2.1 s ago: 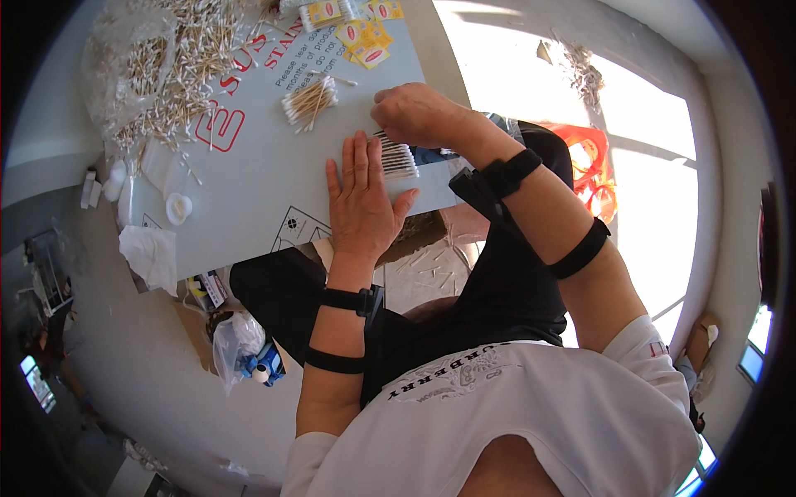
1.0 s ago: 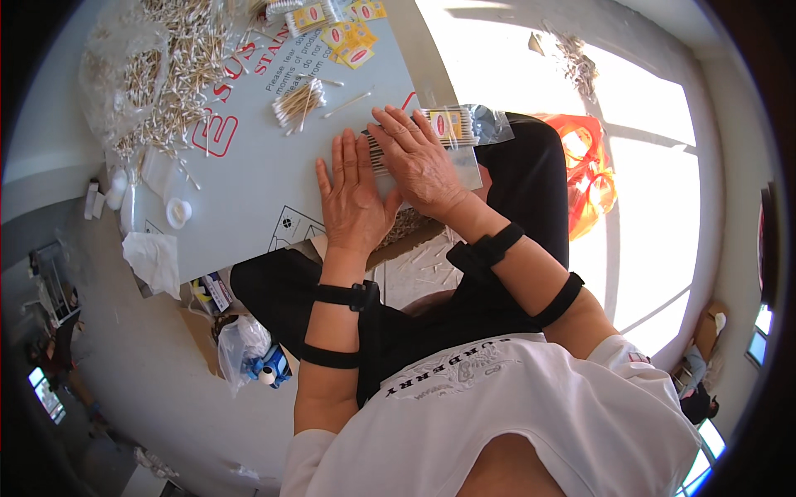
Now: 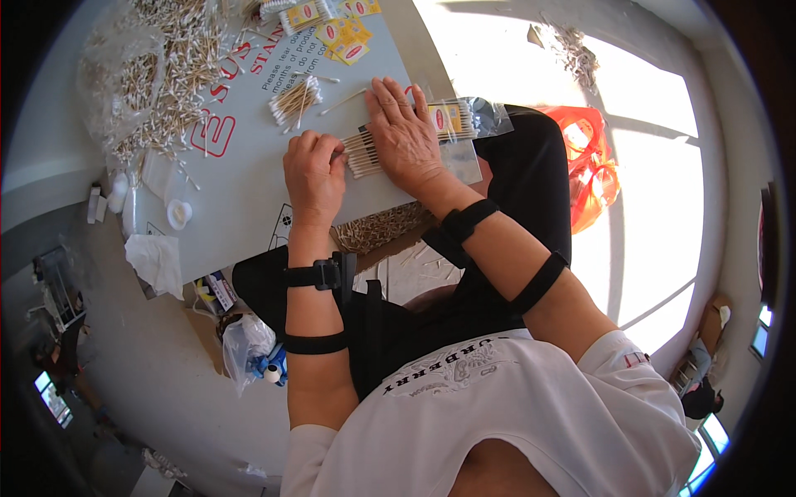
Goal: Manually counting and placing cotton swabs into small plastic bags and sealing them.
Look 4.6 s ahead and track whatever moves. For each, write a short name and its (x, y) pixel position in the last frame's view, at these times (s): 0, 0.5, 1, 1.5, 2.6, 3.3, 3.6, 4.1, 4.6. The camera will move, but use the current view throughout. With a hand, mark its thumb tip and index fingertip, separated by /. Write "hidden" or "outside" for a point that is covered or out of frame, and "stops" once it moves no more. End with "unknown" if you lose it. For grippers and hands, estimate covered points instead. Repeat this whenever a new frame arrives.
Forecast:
row of cotton swabs: (363, 153) (362, 153) (374, 149) (377, 148) (377, 143) stops
left hand: (340, 155)/(338, 148) (344, 166)/(341, 157) (388, 185)/(353, 139) (389, 183)/(353, 137) (398, 184)/(355, 138) unknown
right hand: (373, 126)/(373, 92) (376, 126)/(373, 92) (380, 125)/(367, 93) (378, 137)/(369, 107) (390, 150)/(382, 133) (399, 142)/(400, 145) (401, 145)/(405, 147) (405, 143)/(408, 144) (396, 151)/(397, 129)

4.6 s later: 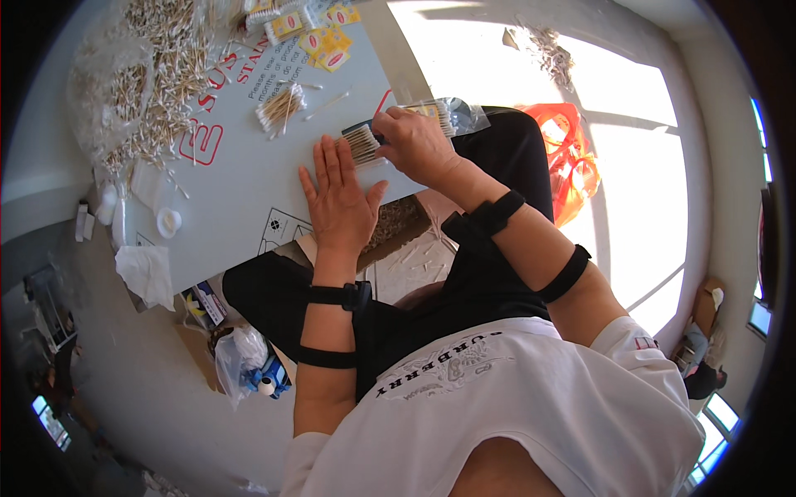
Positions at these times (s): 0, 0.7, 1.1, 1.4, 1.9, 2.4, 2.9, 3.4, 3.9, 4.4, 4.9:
row of cotton swabs: (362, 144) (360, 148) (375, 138) (386, 132) (393, 129) (390, 126) (388, 130) (392, 129) (396, 128) (402, 124) (406, 123)
clear swab bag with yellow label: (440, 117) (427, 120) (421, 121) (423, 120) (426, 119) (426, 121) (419, 124) (429, 119) stops
right hand: (379, 153)/(378, 132) (425, 131)/(428, 86) (413, 152)/(418, 97) unknown

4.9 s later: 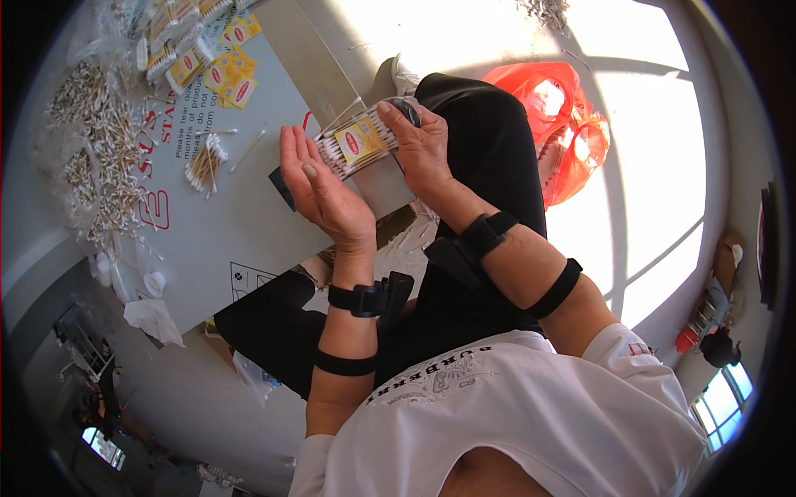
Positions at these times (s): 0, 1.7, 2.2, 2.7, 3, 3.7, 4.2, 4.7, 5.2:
left hand: (301, 166)/(285, 131) (307, 143)/(306, 141) (302, 128)/(293, 98) (304, 160)/(284, 122) (306, 162)/(283, 128) (391, 166)/(334, 120) (305, 152)/(277, 124) (301, 148)/(283, 117) (315, 152)/(292, 115)
right hand: (379, 107)/(376, 113) (379, 108)/(377, 118) (378, 109)/(377, 118) (405, 111)/(404, 128) (396, 125)/(397, 133) (417, 111)/(416, 122) (417, 83)/(397, 61) (414, 77)/(407, 57) (407, 141)/(361, 103)

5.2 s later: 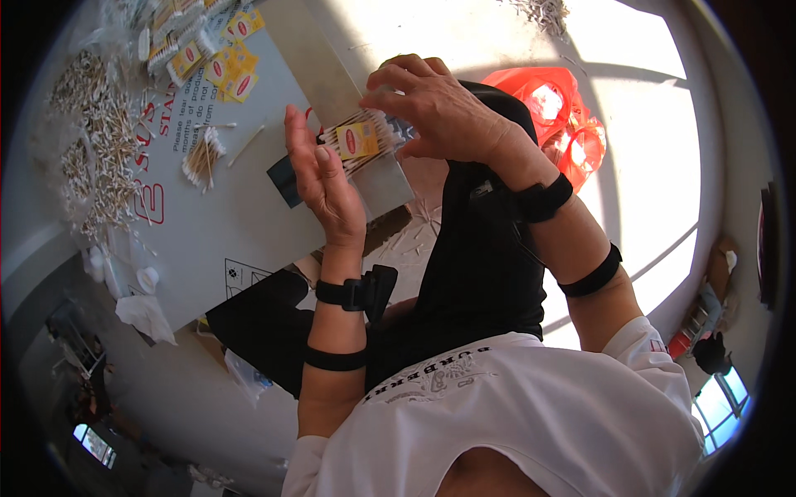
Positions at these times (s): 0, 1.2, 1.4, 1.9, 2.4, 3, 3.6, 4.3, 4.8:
clear swab bag with yellow label: (364, 137) (348, 144) (350, 143) (354, 144) (355, 143) (377, 135) stops
left hand: (315, 148)/(293, 111) (307, 150)/(296, 109) (318, 141)/(300, 118) (341, 154)/(330, 165) (341, 153)/(324, 141) (304, 160)/(279, 129) (303, 146)/(286, 114) (310, 138)/(290, 110) (308, 148)/(289, 118)
right hand: (406, 140)/(362, 100) (379, 158)/(342, 117) (378, 161)/(343, 118) (377, 160)/(343, 118) (375, 162)/(348, 118) (380, 120)/(387, 81) (389, 114)/(383, 125) (383, 99)/(374, 120) (399, 131)/(405, 149)

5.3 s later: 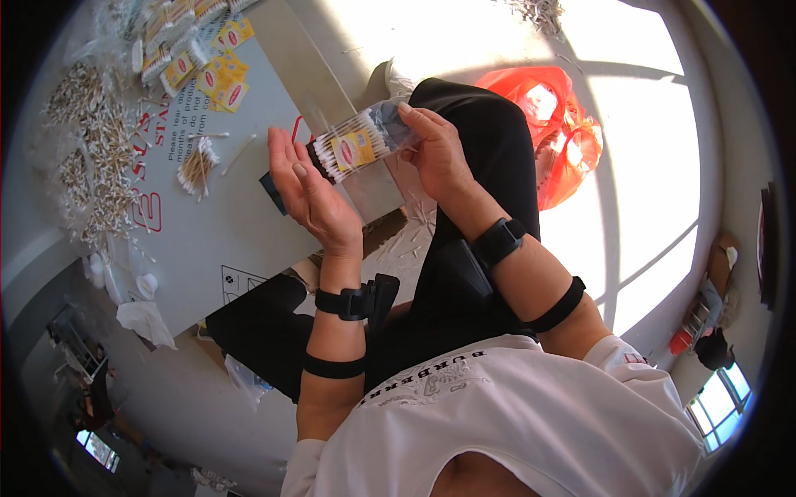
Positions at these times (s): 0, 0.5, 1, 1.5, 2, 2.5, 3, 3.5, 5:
right hand: (391, 113)/(392, 120) (368, 110)/(367, 112) (370, 110)/(367, 113) (384, 121)/(384, 129) (378, 130)/(379, 130) (382, 128)/(386, 138) (379, 131)/(388, 147) (353, 118)/(358, 117) (381, 126)/(392, 141)

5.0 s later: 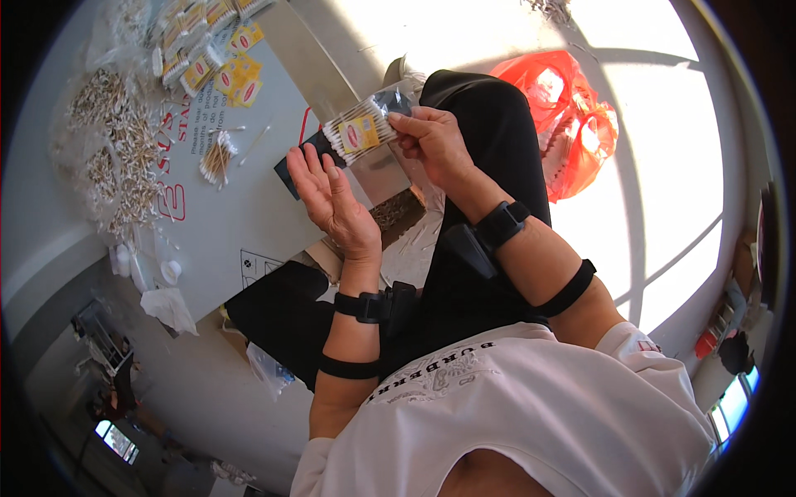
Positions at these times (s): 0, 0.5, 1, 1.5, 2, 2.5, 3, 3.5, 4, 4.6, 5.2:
left hand: (330, 166)/(291, 149) (395, 150)/(332, 107) (388, 154)/(323, 113) (392, 157)/(317, 115) (391, 164)/(313, 119) unknown
right hand: (389, 114)/(399, 128) (381, 135)/(395, 142) (352, 126)/(354, 122) (395, 115)/(391, 138) (364, 135)/(365, 145) (362, 119)/(360, 128) (351, 123)/(354, 126) (361, 105)/(367, 113) (397, 114)/(403, 125) (383, 132)/(389, 126) (365, 89)/(378, 96)

